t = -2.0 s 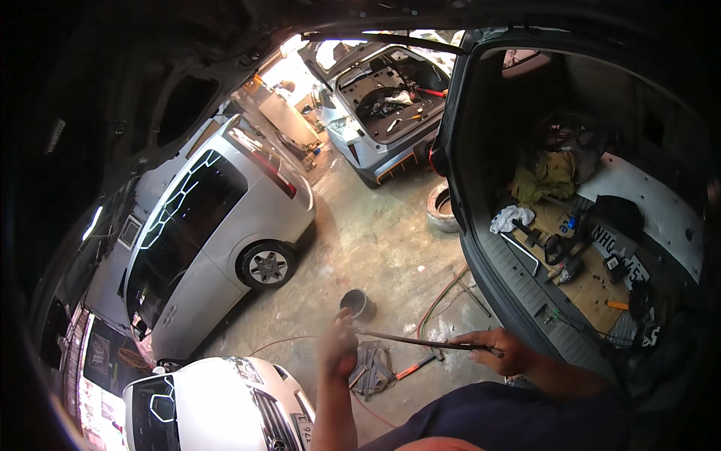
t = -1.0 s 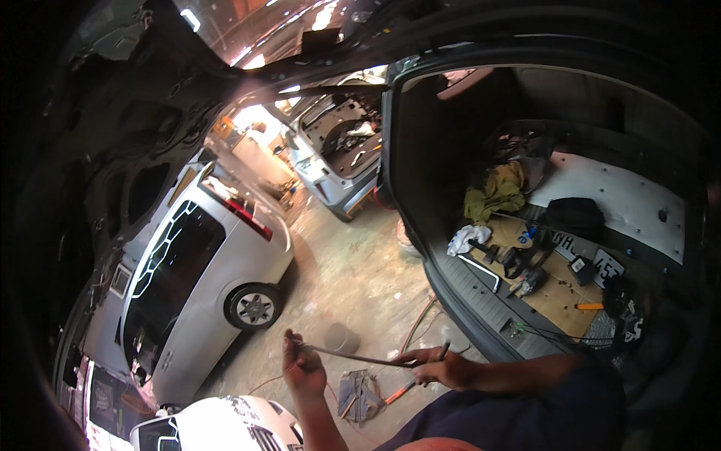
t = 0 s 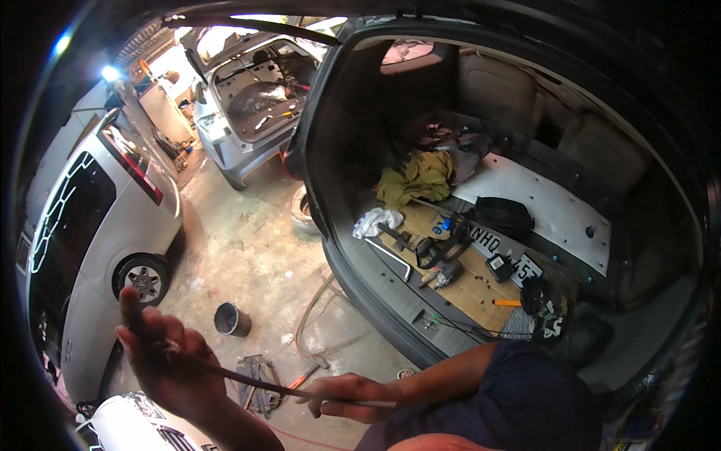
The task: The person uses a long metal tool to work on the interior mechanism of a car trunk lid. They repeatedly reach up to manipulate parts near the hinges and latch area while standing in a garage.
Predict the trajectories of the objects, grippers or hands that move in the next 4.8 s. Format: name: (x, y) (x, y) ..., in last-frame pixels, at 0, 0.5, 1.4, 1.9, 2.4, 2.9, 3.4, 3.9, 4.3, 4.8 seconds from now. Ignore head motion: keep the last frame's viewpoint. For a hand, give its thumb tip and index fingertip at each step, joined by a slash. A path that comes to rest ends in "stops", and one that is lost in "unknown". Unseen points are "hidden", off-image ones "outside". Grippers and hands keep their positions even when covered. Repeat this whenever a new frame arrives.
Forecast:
right hand: (323, 409)/(303, 399) (268, 401)/(224, 387) unknown

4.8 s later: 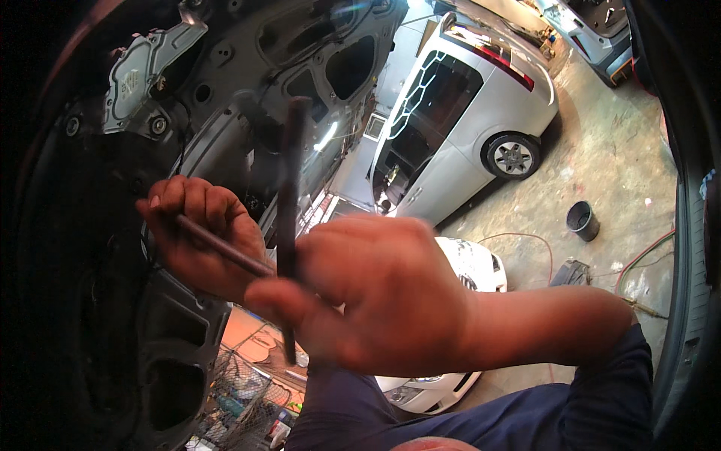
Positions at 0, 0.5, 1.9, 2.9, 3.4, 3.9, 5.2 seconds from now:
long metal T-handle socket wrench: (229, 250) (237, 246) (226, 196) (225, 170) (218, 172) (222, 172) (207, 148)
left hand: (141, 206)/(159, 207) (145, 205)/(163, 202) (162, 162)/(180, 160) (159, 148)/(172, 147) (160, 144)/(171, 145) (159, 149)/(173, 148) (152, 135)/(169, 134)
right hand: (298, 300)/(318, 280) (298, 272)/(322, 280) (345, 233)/(365, 221) (371, 212)/(385, 227) (341, 239)/(389, 210) (373, 228)/(316, 194) (342, 192)/(230, 153)

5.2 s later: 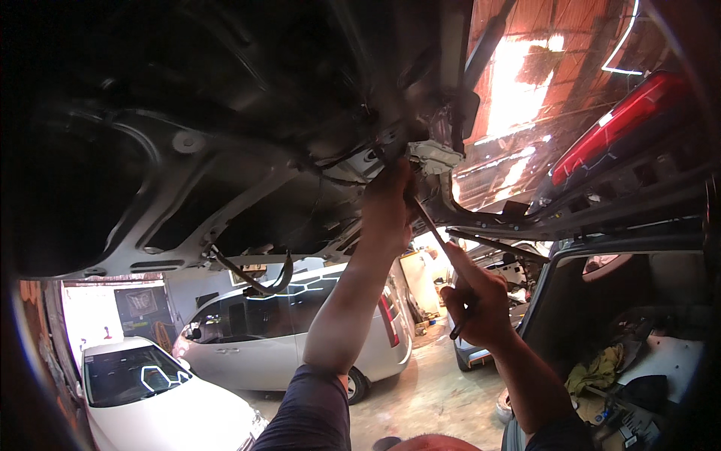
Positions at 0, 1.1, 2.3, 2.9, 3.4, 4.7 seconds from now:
long metal T-handle socket wrench: (428, 222) (489, 414) (481, 343) (433, 388) (427, 373) (451, 243)
left hand: (401, 161)/(408, 180) (440, 409)/(451, 408) (413, 389)/(423, 385) (364, 340)/(370, 331) (355, 323)/(370, 314) (410, 172)/(423, 175)
right hand: (450, 295)/(453, 245) (527, 437)/(520, 423) (521, 392)/(518, 372) (480, 426)/(475, 407) (471, 417)/(467, 394) (465, 271)/(466, 249)

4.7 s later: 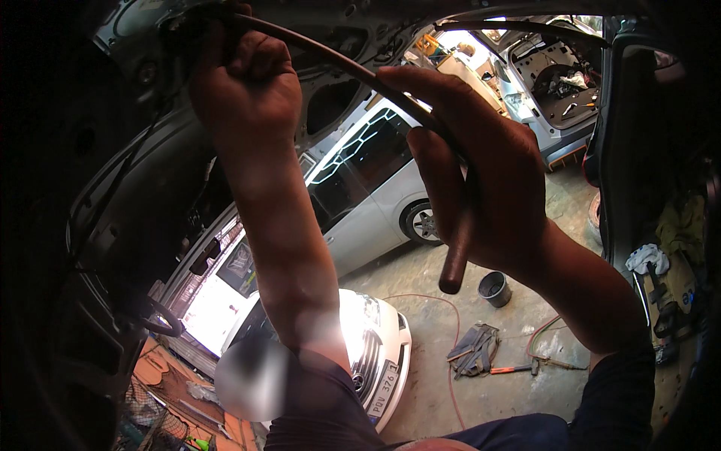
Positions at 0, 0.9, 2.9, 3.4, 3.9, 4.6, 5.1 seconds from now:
long metal T-handle socket wrench: (370, 77) hidden (470, 67) (472, 62) (461, 49) (457, 40) (395, 49)
left hand: (214, 30)/(242, 10) (356, 18)/(360, 11) unknown
right hand: (427, 130)/(399, 78) (488, 95)/(468, 63) (562, 99)/(541, 95) (550, 113)/(539, 102) (544, 111)/(513, 120) (553, 85)/(534, 86) (515, 107)/(493, 139)

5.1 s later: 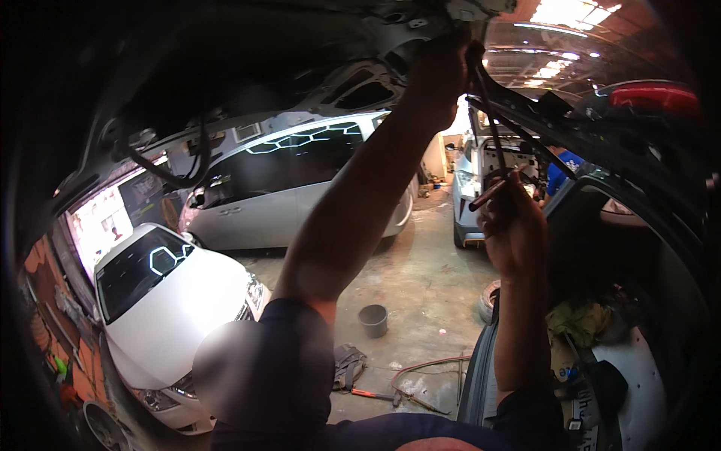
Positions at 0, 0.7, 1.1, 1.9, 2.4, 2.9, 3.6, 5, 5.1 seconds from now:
long metal T-handle socket wrench: (490, 116) (483, 121) (483, 127) (482, 118) (480, 111) (476, 109) (487, 118) stops
left hand: (472, 38)/(479, 51) (453, 26)/(461, 44) (449, 21)/(456, 39) (440, 17)/(450, 34) (463, 41)/(474, 58) (462, 39)/(473, 58) (467, 38)/(474, 56) (468, 31)/(473, 54) (467, 31)/(473, 54)
right hand: (521, 176)/(505, 184) (508, 178)/(495, 175) (510, 174)/(490, 178) (508, 175)/(478, 183) (517, 176)/(490, 183) (491, 180)/(483, 186) (506, 179)/(488, 182) (514, 177)/(498, 183) (509, 176)/(496, 179)

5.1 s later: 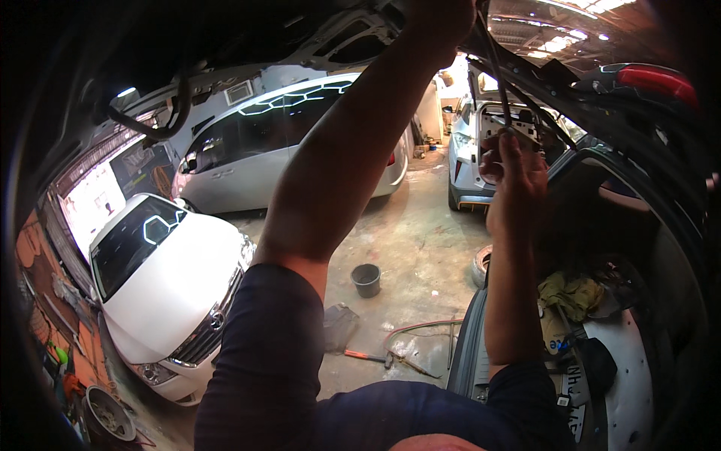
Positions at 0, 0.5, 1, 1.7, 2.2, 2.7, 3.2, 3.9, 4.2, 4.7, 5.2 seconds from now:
long metal T-handle socket wrench: (498, 73) (492, 66) (483, 72) (493, 62) (497, 76) (508, 76) (500, 71) (502, 55) (499, 81) (488, 74) (494, 74)
left hand: outside/(479, 8) outside/(476, 5) outside/(473, 8) outside (504, 38)/(502, 32) (502, 30)/(497, 31) (488, 22)/(487, 14) (503, 21)/(490, 15) (481, 15)/(476, 11) outside/(476, 10) (484, 10)/(485, 31)
right hand: (513, 132)/(500, 134) (520, 130)/(504, 133) (513, 137)/(500, 135) (506, 136)/(502, 128) (515, 129)/(486, 129) (525, 131)/(508, 132) (518, 136)/(507, 133) (519, 130)/(511, 122) (514, 132)/(499, 130) (510, 132)/(495, 130) (523, 122)/(499, 124)

